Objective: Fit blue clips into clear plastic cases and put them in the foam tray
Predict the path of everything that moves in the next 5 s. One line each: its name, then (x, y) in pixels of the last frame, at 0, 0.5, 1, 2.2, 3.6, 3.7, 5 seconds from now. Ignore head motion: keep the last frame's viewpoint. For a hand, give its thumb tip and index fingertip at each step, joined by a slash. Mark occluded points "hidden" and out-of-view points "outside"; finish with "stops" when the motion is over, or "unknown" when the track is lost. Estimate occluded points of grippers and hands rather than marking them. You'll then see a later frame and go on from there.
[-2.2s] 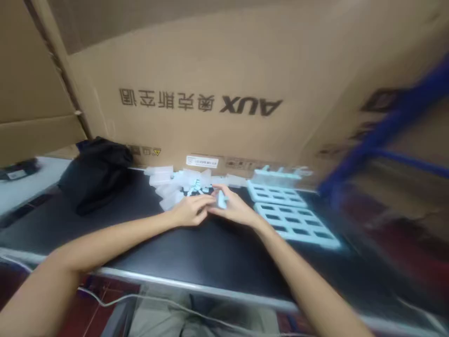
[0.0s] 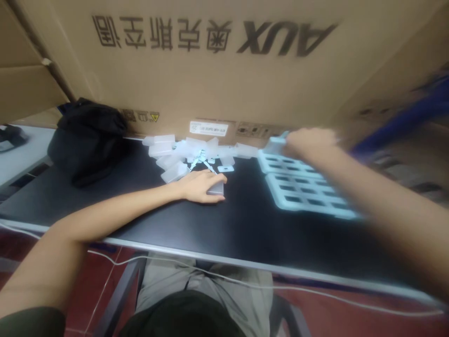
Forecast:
clear plastic case: (215, 188) (213, 183) (214, 183) (214, 184) (217, 180) (215, 189) (247, 168)
clear plastic case: (246, 151) (236, 152) (239, 161) (232, 167) (231, 173) (231, 174) (237, 194)
blue slotted cap: (225, 168) (225, 168) (225, 168) (225, 168) (225, 168) (232, 183) (223, 195)
left hand: (222, 200)/(224, 184) (217, 191)/(222, 178) (217, 190)/(221, 178) (217, 193)/(223, 180) (215, 189)/(224, 173) (218, 198)/(224, 190) (209, 174)/(211, 171)
right hand: (284, 151)/(290, 148) (247, 159)/(245, 148) (243, 159)/(240, 153) (235, 174)/(235, 170) (233, 182)/(228, 176) (233, 182)/(230, 178) (230, 202)/(228, 194)

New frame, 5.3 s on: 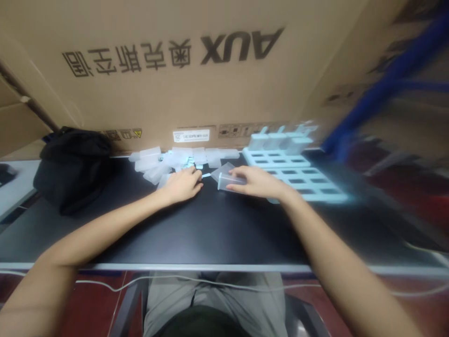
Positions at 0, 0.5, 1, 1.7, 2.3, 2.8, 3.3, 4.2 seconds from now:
clear plastic case: (231, 182) (229, 176) (227, 183) (219, 186) (216, 181) (290, 138) (289, 147) hidden
blue slotted cap: (220, 181) (218, 177) (217, 177) (213, 181) (214, 175) (290, 130) hidden hidden
left hand: (202, 184)/(199, 181) (201, 184)/(202, 182) (207, 169)/(197, 171) (211, 180)/(206, 178) (211, 185)/(206, 176) (215, 196)/(217, 192) (219, 208)/(219, 207) (219, 209)/(218, 210)
right hand: (227, 187)/(234, 184) (225, 183)/(234, 182) (224, 183)/(221, 175) (218, 189)/(217, 179) (208, 190)/(209, 170) (277, 138)/(297, 127) (278, 143)/(292, 136) (283, 144)/(286, 142)

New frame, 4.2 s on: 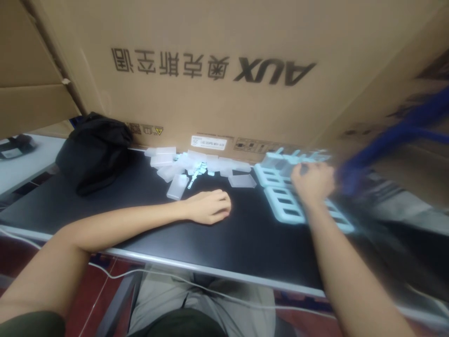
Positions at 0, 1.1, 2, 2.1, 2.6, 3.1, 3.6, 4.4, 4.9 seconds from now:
clear plastic case: (177, 186) (177, 186) (177, 186) (179, 189) (199, 196) (223, 206) (220, 190) (213, 196) (213, 219)
blue slotted cap: hidden hidden hidden hidden hidden (221, 182) (237, 174) (220, 194) (220, 220)
left hand: (228, 215)/(227, 216) (221, 205)/(219, 198) (214, 204)/(209, 193) (214, 205)/(210, 194) (218, 210)/(221, 200) (219, 214)/(228, 208) (223, 197)/(227, 186) (223, 204)/(226, 191) (219, 229)/(228, 218)
right hand: (298, 165)/(300, 163) (295, 170)/(294, 165) (289, 169)/(293, 171) (289, 167)/(291, 170) (227, 175)/(226, 173) (224, 188)/(226, 189) (235, 176)/(240, 172) (220, 193)/(227, 197) (208, 187)/(196, 178)

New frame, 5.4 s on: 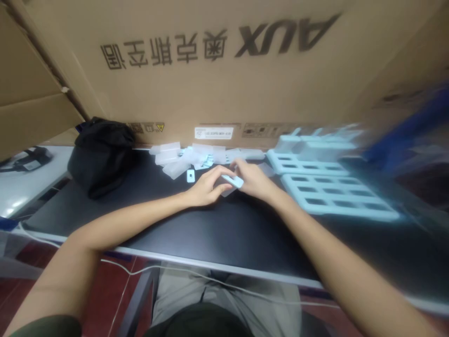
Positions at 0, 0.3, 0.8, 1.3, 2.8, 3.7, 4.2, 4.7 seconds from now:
clear plastic case: (266, 170) (266, 170) (266, 170) (266, 170) (266, 170) (250, 174) (232, 178) (225, 182)
clear plastic case: (227, 186) (228, 181) (225, 176) (373, 151) hidden hidden hidden hidden
blue slotted cap: (234, 181) (231, 173) (224, 167) (378, 139) hidden hidden hidden hidden
blue slotted cap: (191, 175) (191, 175) (191, 175) (189, 174) hidden (229, 188) stops
blue clip stick: (228, 159) (257, 143) (328, 137) (398, 131) hidden hidden hidden hidden
left hand: (230, 185)/(232, 177) (230, 182)/(227, 171) (225, 183)/(222, 165) (222, 185)/(217, 177) (223, 189)/(225, 189) (225, 194)/(227, 184) (226, 194)/(226, 180) (227, 194)/(223, 181)
right hand: (227, 179)/(230, 171) (239, 157)/(248, 149) (218, 177)/(225, 165) (344, 144)/(386, 135) (328, 156)/(384, 140) (248, 181)/(246, 164) (235, 180)/(242, 179) (233, 182)/(229, 176)

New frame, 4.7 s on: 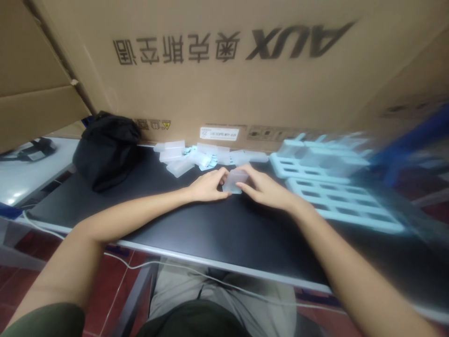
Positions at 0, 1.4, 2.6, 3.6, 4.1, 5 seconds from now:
clear plastic case: (236, 181) (237, 176) (239, 172) (233, 178) (231, 177) (218, 169)
clear plastic case: hidden (241, 156) (241, 156) (241, 156) (241, 156) (248, 167)
blue slotted cap: (232, 190) (233, 188) (229, 185) (232, 188) (229, 186) (223, 181)
left hand: (230, 194)/(227, 181) (232, 192)/(226, 186) (230, 184)/(222, 177) (225, 191)/(224, 177) (227, 190)/(224, 177) (226, 175)/(218, 159)
right hand: (237, 182)/(233, 176) (249, 182)/(233, 161) (246, 176)/(235, 159) (237, 179)/(224, 166) (234, 182)/(224, 165) (246, 171)/(249, 163)

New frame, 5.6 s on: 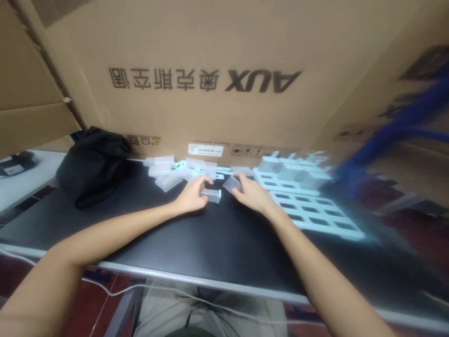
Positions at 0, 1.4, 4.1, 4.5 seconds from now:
clear plastic case: (210, 196) (210, 194) (216, 202) (218, 201)
clear plastic case: (232, 184) (233, 195) stops
left hand: (203, 198)/(212, 187) (215, 201)/(206, 189) (223, 212)/(222, 199) (222, 211)/(222, 197)
right hand: (233, 189)/(233, 177) (227, 164)/(225, 164) unknown

